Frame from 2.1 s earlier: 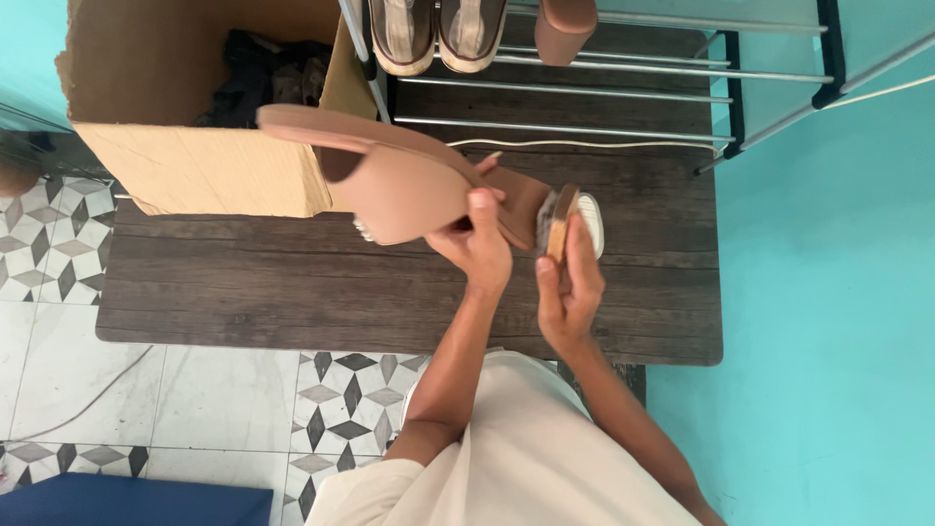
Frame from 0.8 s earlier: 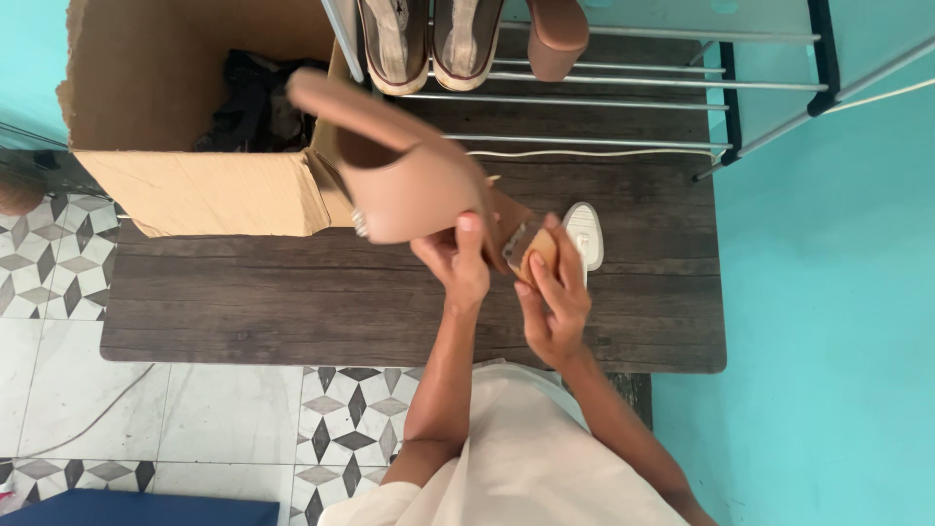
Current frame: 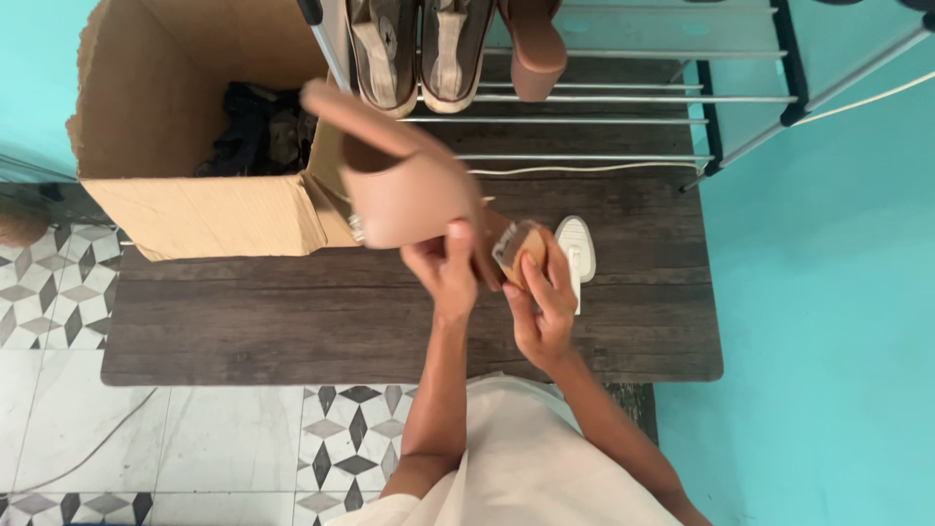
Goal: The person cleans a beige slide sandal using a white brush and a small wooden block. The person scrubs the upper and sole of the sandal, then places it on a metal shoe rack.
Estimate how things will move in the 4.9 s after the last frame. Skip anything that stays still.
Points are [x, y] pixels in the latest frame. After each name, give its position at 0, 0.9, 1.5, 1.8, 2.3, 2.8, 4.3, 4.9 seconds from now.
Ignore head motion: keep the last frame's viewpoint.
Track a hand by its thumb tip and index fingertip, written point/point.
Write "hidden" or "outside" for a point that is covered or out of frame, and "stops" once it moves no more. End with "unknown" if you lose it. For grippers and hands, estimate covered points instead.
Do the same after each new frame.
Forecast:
beige block-heel slide sandal: [418, 187] [432, 189] [488, 214] [505, 231] [522, 240] [524, 256] [491, 280] [506, 304]
small wooden bristle brush: [520, 251] [512, 248] [553, 233] [565, 215] [596, 208] [616, 211] [587, 257] [606, 253]
left hand: [456, 221]/[452, 205] [471, 253]/[482, 199] [533, 269]/[514, 199] [553, 289]/[532, 214] [547, 296]/[532, 272] [535, 306]/[508, 260] [504, 315]/[474, 248] [499, 340]/[491, 273]
right hand: [509, 283]/[525, 252] [520, 285]/[526, 241] [556, 257]/[573, 202] [564, 241]/[576, 190] [595, 238]/[615, 186] [616, 237]/[636, 188] [589, 278]/[610, 234] [608, 276]/[621, 233]

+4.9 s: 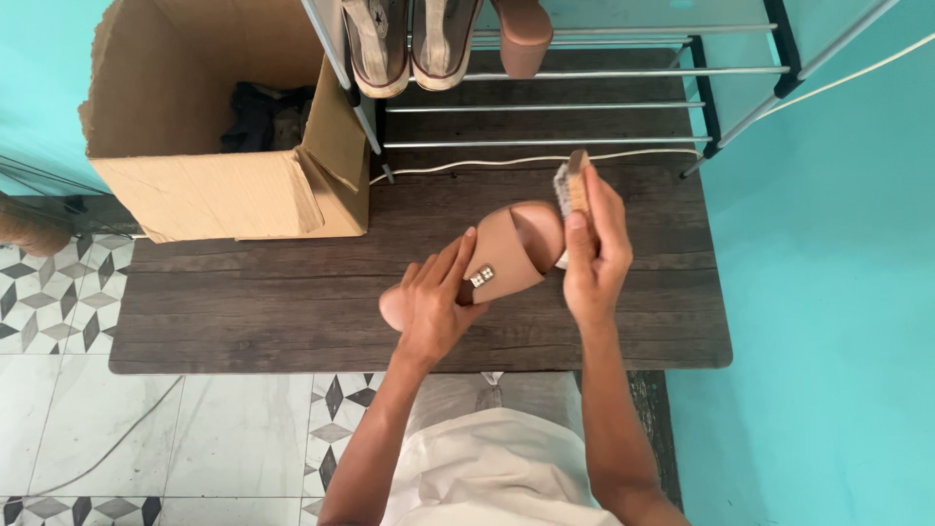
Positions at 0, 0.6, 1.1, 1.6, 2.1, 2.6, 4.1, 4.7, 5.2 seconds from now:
beige block-heel slide sandal: [485, 263] [477, 250] [473, 254] [504, 258] [518, 260] [512, 251] [516, 263] [502, 254] [503, 245]
small wooden bristle brush: [573, 197] [562, 201] [565, 216] [586, 220] [596, 220] [582, 216] [621, 236] [581, 246] [578, 250]
left hand: [481, 303]/[466, 228] [484, 288]/[451, 219] [473, 288]/[445, 220] [513, 299]/[476, 228] [540, 312]/[521, 286] [525, 295]/[517, 279] [531, 303]/[505, 237] [526, 303]/[490, 252] [529, 296]/[506, 264]
right hand: [575, 219]/[586, 177] [557, 231]/[572, 190] [557, 243]/[574, 201] [583, 243]/[608, 202] [602, 249]/[618, 206] [581, 244]/[605, 200] [610, 258]/[648, 222] [570, 270]/[612, 235] [564, 271]/[603, 237]

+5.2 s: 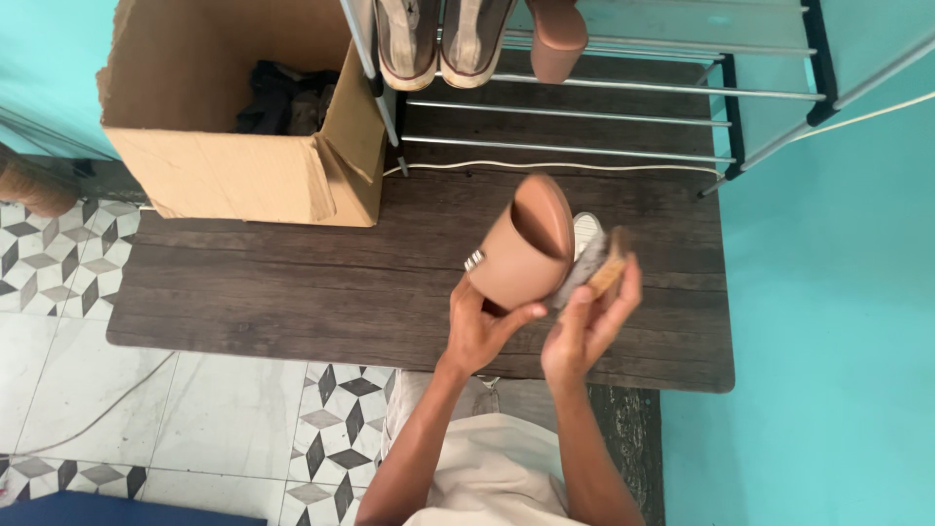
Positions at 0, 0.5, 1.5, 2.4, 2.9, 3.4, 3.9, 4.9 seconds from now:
beige block-heel slide sandal: [520, 256] [528, 234] [537, 203] [393, 220] [404, 223] [398, 214] [436, 208] [430, 211]
small wooden bristle brush: [599, 267] [594, 274] [572, 275] [513, 273] [520, 288] [536, 273] [527, 277] [539, 280]
left hand: [545, 311]/[522, 275] [549, 282]/[525, 257] [559, 250]/[520, 209] [431, 226]/[415, 202] [460, 222]/[431, 199] [446, 230]/[425, 188] [486, 241]/[470, 186] [463, 245]/[454, 181]
right hand: [584, 289]/[626, 255] [576, 290]/[631, 261] [547, 297]/[589, 264] [493, 298]/[515, 260] [500, 312]/[520, 287] [535, 288]/[555, 252] [532, 293]/[541, 254] [548, 293]/[554, 254]

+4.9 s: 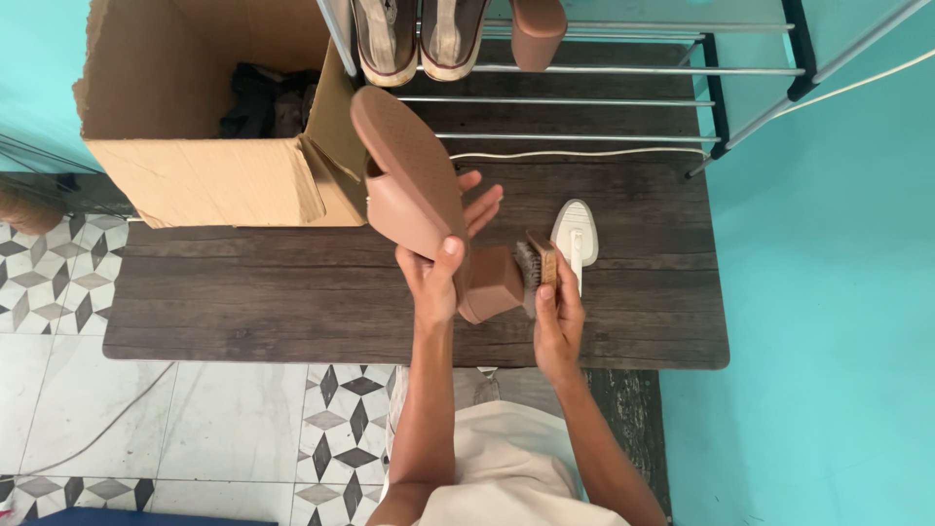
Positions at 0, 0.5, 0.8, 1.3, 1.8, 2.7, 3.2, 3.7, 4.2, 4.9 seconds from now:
beige block-heel slide sandal: [427, 205] [568, 219] [594, 217] [570, 229] [555, 193] [538, 175] [544, 185] [537, 204] [543, 220] [499, 235]
small wooden bristle brush: [538, 272] [533, 255] [530, 245] [525, 227] [501, 219] [511, 234] [520, 252] [501, 189] [498, 183] [433, 179]
left hand: [460, 237]/[449, 174] [606, 288]/[582, 248] [593, 261]/[550, 199] [544, 256]/[528, 209] [493, 240]/[497, 233] [486, 251]/[498, 210] [496, 271]/[506, 228] [500, 236]/[478, 179] [497, 222]/[470, 170] [436, 200]/[409, 162]
right hand: [548, 284]/[552, 245] [627, 264]/[589, 224] [586, 272]/[565, 238] [568, 253]/[561, 227] [521, 269]/[567, 209] [584, 233]/[545, 208] [585, 244]/[544, 214] [554, 267]/[525, 240] [551, 276]/[527, 254] [510, 282]/[512, 235]

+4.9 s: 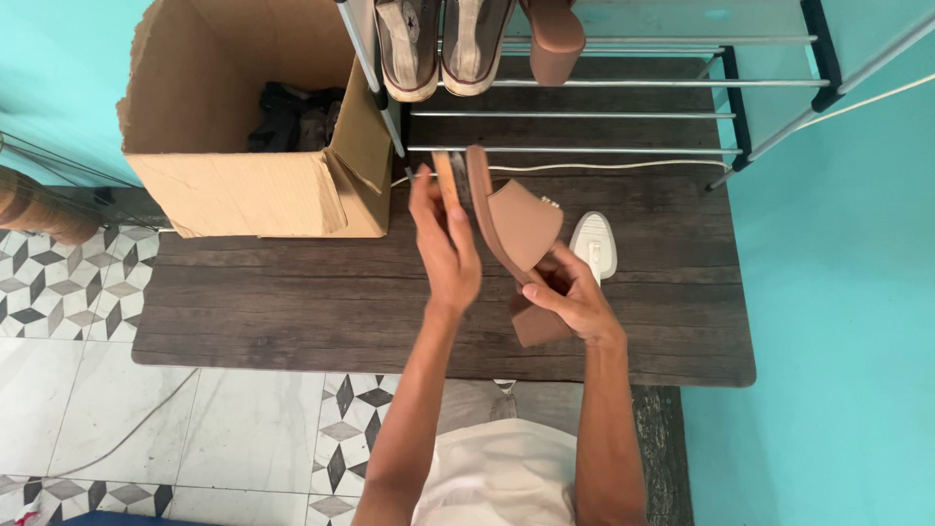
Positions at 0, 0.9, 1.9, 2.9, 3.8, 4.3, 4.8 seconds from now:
beige block-heel slide sandal: [516, 243] [533, 240] [510, 266] [519, 228] [529, 234] [563, 228] [581, 228]
small wooden bristle brush: [451, 187] [472, 195] [443, 129] [467, 193] [482, 171] [539, 174] [561, 199]
left hand: [455, 207]/[428, 171] [470, 210]/[469, 186] [431, 149]/[428, 102] [481, 204]/[485, 169] [477, 180]/[470, 131] [541, 207]/[558, 160] [553, 237]/[572, 224]
right hand: [526, 289]/[528, 242] [530, 285]/[526, 257] [516, 311]/[509, 292] [515, 277]/[534, 240] [512, 277]/[521, 249] [528, 282]/[529, 243] [567, 262]/[542, 242]

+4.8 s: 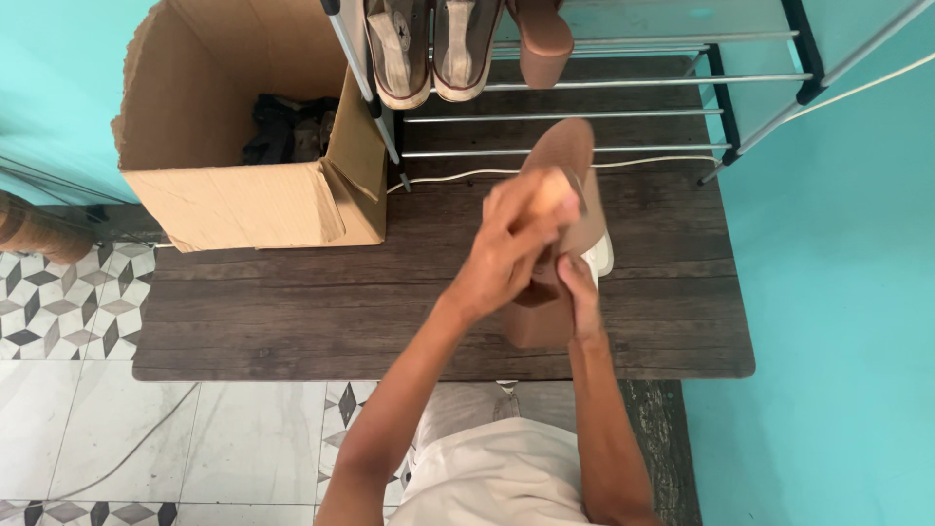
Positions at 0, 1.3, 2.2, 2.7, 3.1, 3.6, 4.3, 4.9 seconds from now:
beige block-heel slide sandal: [577, 226] [522, 233] [512, 245] [550, 223] [530, 231] [541, 233] [554, 234] [549, 237]
small wooden bristle brush: [557, 197] [487, 124] [448, 154] [510, 214] [474, 152] [492, 189] [516, 229] [522, 225]
left hand: [550, 235]/[568, 221] [497, 138]/[481, 109] [450, 156]/[432, 125] [519, 217]/[496, 186] [486, 157]/[465, 135] [499, 189]/[486, 176] [517, 222]/[498, 201] [535, 246]/[493, 204]
right hand: [564, 260]/[539, 241] [540, 291]/[505, 257] [538, 310]/[503, 276] [557, 283]/[552, 231] [571, 305]/[522, 257] [580, 301]/[530, 258] [592, 306]/[548, 249] [585, 306]/[546, 251]

